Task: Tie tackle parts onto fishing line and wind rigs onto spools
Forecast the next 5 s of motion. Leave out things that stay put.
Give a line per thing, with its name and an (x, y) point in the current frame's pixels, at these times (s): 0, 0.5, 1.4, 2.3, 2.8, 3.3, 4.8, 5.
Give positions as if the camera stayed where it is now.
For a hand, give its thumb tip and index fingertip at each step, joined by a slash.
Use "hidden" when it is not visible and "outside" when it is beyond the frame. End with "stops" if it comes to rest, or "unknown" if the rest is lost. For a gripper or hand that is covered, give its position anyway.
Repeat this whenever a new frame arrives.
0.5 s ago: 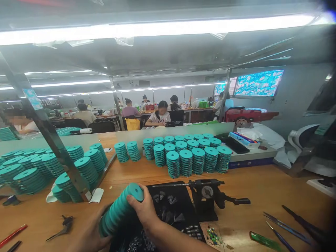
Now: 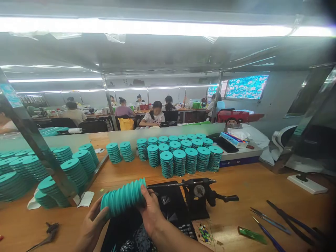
stack of empty teal spools: (124, 197) (125, 194) hidden (161, 188) (158, 190) (153, 190) (162, 187) (161, 187)
left hand: (108, 205)/(107, 194) (112, 193)/(112, 189) unknown
right hand: (144, 186)/(145, 190) (145, 188)/(146, 191) (180, 210)/(174, 209) unknown

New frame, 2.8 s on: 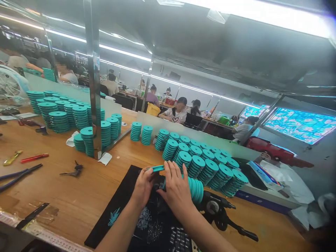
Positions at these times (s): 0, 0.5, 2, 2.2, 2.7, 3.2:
left hand: (153, 169)/(154, 169) (161, 180)/(163, 178) (154, 178)/(157, 170) (134, 173)/(133, 174) (145, 170)/(144, 166) (161, 176)/(161, 175)

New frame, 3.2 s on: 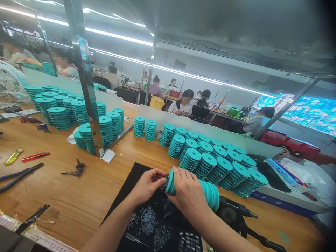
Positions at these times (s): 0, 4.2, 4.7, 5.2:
stack of empty teal spools: (193, 189) hidden hidden (176, 186)
black hand-crank winder: (230, 217) (249, 227) (237, 223) (260, 236)
right hand: (170, 188)/(172, 170) (278, 251)/outside (258, 245)/outside (276, 245)/outside

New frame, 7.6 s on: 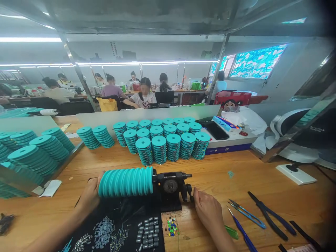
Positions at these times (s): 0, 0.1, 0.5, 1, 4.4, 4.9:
right hand: (196, 189)/(196, 202) (196, 188)/(196, 202) (199, 187)/(198, 183) (139, 195)/(143, 167) outside (206, 248)/outside

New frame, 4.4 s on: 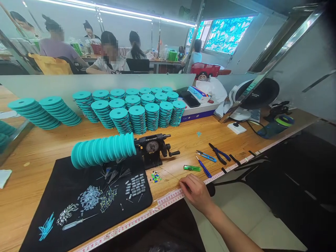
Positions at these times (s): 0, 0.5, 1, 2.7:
thin fishing line: (171, 174) (170, 173) (159, 178) (158, 173)
right hand: (183, 182)/(181, 185) (182, 180)/(180, 184) (163, 179)/(162, 181) (162, 172)/(161, 174)

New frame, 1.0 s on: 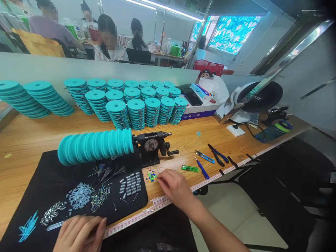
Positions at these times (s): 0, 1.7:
right hand: (160, 179)/(159, 181) (159, 172)/(158, 174)

